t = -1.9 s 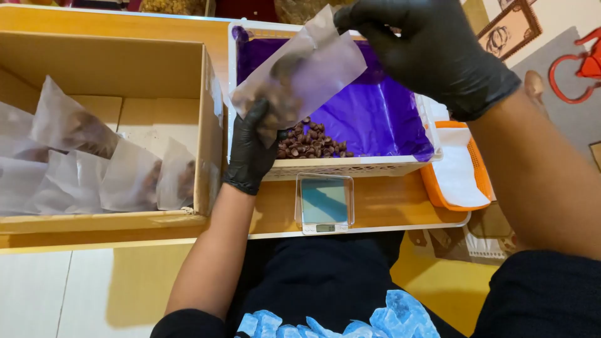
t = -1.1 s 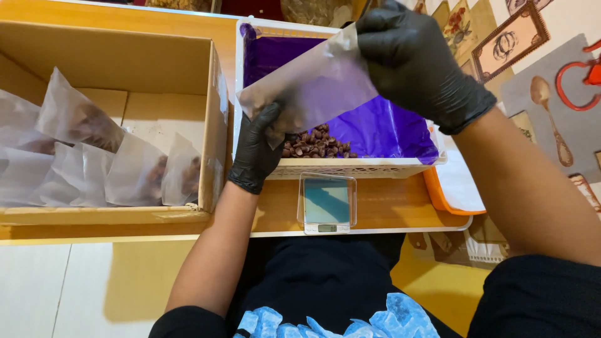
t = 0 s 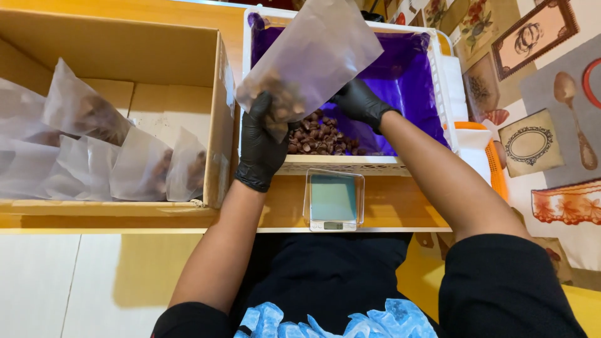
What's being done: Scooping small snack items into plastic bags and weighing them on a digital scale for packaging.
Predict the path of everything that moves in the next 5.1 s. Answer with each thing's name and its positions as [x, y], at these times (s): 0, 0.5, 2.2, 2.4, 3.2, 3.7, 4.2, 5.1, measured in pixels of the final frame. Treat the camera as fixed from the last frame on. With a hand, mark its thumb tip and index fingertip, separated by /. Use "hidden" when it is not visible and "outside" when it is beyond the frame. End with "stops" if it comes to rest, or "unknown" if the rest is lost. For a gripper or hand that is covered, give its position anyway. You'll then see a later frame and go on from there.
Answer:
translucent plastic snack bag: [310, 64] [310, 64] [325, 75] [330, 76] [326, 81] [325, 77] [325, 82] [309, 62]
black spoon: [331, 97] [330, 102] [359, 50] [343, 49] [344, 66] [344, 52] [345, 66] [362, 90]
left hand: [268, 99]/[267, 95] [270, 96]/[266, 93] [287, 101]/[288, 94] [289, 104]/[289, 91] [290, 105]/[290, 89] [288, 104]/[289, 89] [286, 104]/[288, 94] [268, 90]/[278, 86]
right hand: [343, 87]/[336, 89] [342, 96]/[335, 93] [394, 35]/[386, 23] [392, 22]/[386, 21] [376, 40]/[372, 45] [389, 33]/[382, 32] [390, 49]/[378, 47] [385, 81]/[373, 80]

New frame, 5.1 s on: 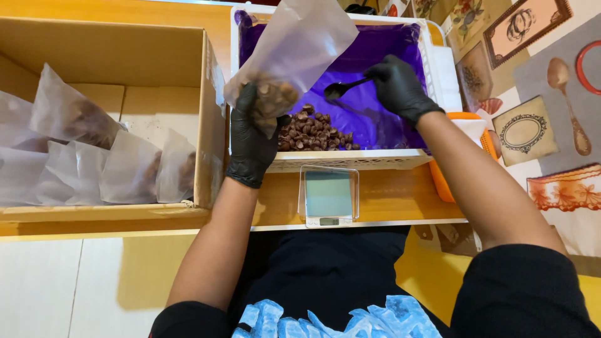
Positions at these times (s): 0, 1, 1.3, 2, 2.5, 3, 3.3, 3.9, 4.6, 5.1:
translucent plastic snack bag: [293, 58] [293, 61] [293, 60] [298, 63] [311, 68] [312, 65] [327, 71] [338, 76] stops
black spoon: [352, 84] [322, 119] [325, 116] [360, 74] [414, 1] [324, 45] [377, 43] [363, 50] [365, 61] [363, 63]
left hand: [253, 88]/[263, 83] [261, 90]/[257, 81] [257, 91]/[256, 86] [260, 89]/[266, 78] [272, 89]/[279, 79] [276, 93]/[281, 85] [296, 109]/[296, 95] [290, 101]/[307, 84] [289, 103]/[308, 90] [287, 108]/[304, 96]
right hand: [375, 74]/[363, 74] [335, 111]/[325, 110] [339, 107]/[327, 106] [380, 66]/[369, 64] outside [363, 17]/[357, 20] [404, 22]/[398, 20] [394, 34]/[384, 32] [407, 35]/[398, 40] [419, 27]/[401, 30]

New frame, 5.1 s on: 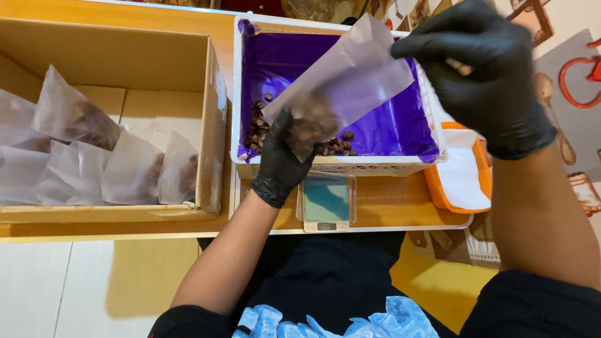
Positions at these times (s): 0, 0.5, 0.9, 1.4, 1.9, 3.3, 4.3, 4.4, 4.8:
translucent plastic snack bag: [339, 85] [341, 90] [335, 86] [267, 58] [280, 64] [305, 71] [318, 93] stops
black spoon: [362, 73] [361, 75] [368, 75] [390, 51] [334, 125] [406, 17] [339, 81] [339, 80] [335, 83]
left hand: [287, 114]/[303, 103] [287, 116]/[303, 101] [286, 113]/[301, 98] [227, 89]/[229, 67] [236, 81]/[248, 79] [266, 91]/[276, 85] [282, 109]/[286, 100] [281, 110]/[282, 104] [279, 110]/[283, 91]
right hand: [413, 41]/[397, 43] [411, 50]/[397, 50] [403, 59]/[393, 59] [429, 45]/[414, 46] [348, 118]/[339, 118] [455, 7]/[444, 2] [378, 51]/[373, 50] [377, 51]/[374, 48] [376, 57]/[372, 56]

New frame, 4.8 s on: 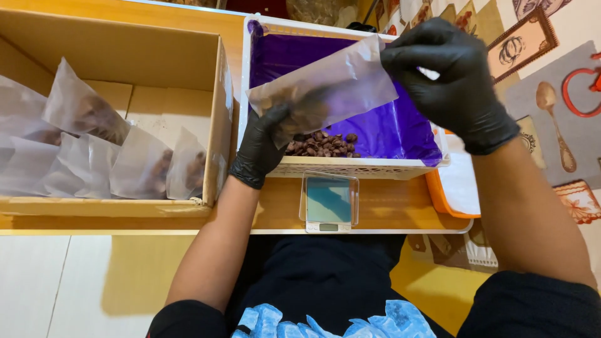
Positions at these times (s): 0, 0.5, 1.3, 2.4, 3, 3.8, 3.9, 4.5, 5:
translucent plastic snack bag: [323, 89] [320, 85] [324, 88] [303, 70] [308, 75] stops
black spoon: [346, 83] [379, 73] [364, 69] [371, 75] [325, 128] [321, 127] [323, 127] [322, 131] [319, 136]
left hand: [288, 108]/[292, 90] [280, 100]/[288, 82] [284, 110]/[284, 100] [266, 97]/[270, 88] [272, 94]/[269, 88] [273, 96]/[271, 88] [272, 96]/[270, 87] [273, 99]/[270, 91] [272, 100]/[270, 93]
right hand: [386, 58]/[383, 57] [417, 45]/[412, 45] [405, 44]/[399, 44] [403, 70]/[390, 69] [339, 123]/[331, 121] [338, 119]/[328, 118] [340, 120]/[329, 118] [341, 123]/[330, 121] [330, 131]/[318, 129]

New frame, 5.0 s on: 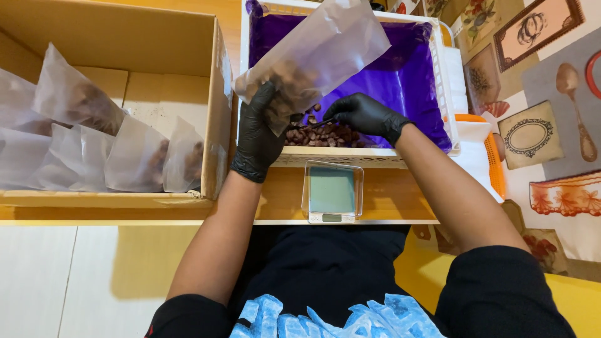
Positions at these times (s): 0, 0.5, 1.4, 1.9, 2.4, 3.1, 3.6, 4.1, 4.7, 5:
translucent plastic snack bag: [313, 58] [313, 58] [311, 56] [315, 56] [311, 52] [314, 55] [293, 48] [289, 47] [296, 51] [297, 51]
black spoon: [323, 123] [318, 122] [364, 81] [368, 61] [375, 23] [369, 4] [360, 64] [327, 102] [324, 109] [328, 105]
left hand: [273, 85]/[270, 77] [275, 78]/[271, 79] [271, 84]/[276, 73] [275, 78]/[281, 70] [269, 75]/[282, 67] [271, 80]/[274, 85] [247, 76]/[269, 54] [254, 63]/[263, 58] [262, 78]/[264, 67] [273, 79]/[266, 65]
right hand: [335, 118]/[323, 116] [333, 111]/[321, 110] [386, 77]/[375, 75] unknown

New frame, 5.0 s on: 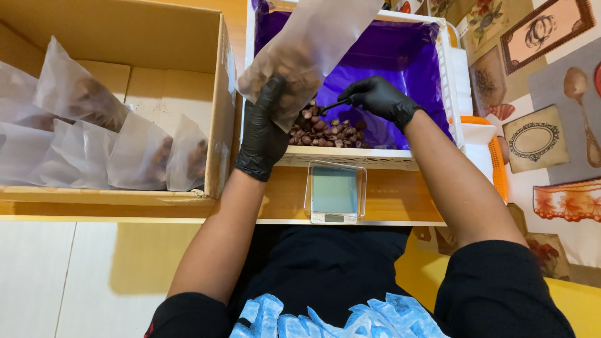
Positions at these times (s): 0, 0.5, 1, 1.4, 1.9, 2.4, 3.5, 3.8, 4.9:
translucent plastic snack bag: [304, 50] [305, 50] [304, 51] [309, 52] [321, 52] [326, 54] [325, 62] [320, 56] [320, 60]
black spoon: [332, 105] [326, 103] [330, 103] [353, 80] [363, 62] [384, 26] [353, 51] [360, 78] [372, 120]
left hand: [278, 78]/[272, 63] [277, 80]/[270, 64] [277, 79]/[269, 64] [279, 83]/[278, 66] [284, 80]/[286, 63] [293, 85]/[290, 84] [289, 93]/[286, 75] [282, 87]/[283, 69] [282, 86]/[280, 71]
right hand: [351, 98]/[339, 95] [346, 96]/[335, 94] [350, 97]/[340, 93] [378, 74]/[366, 71] unknown

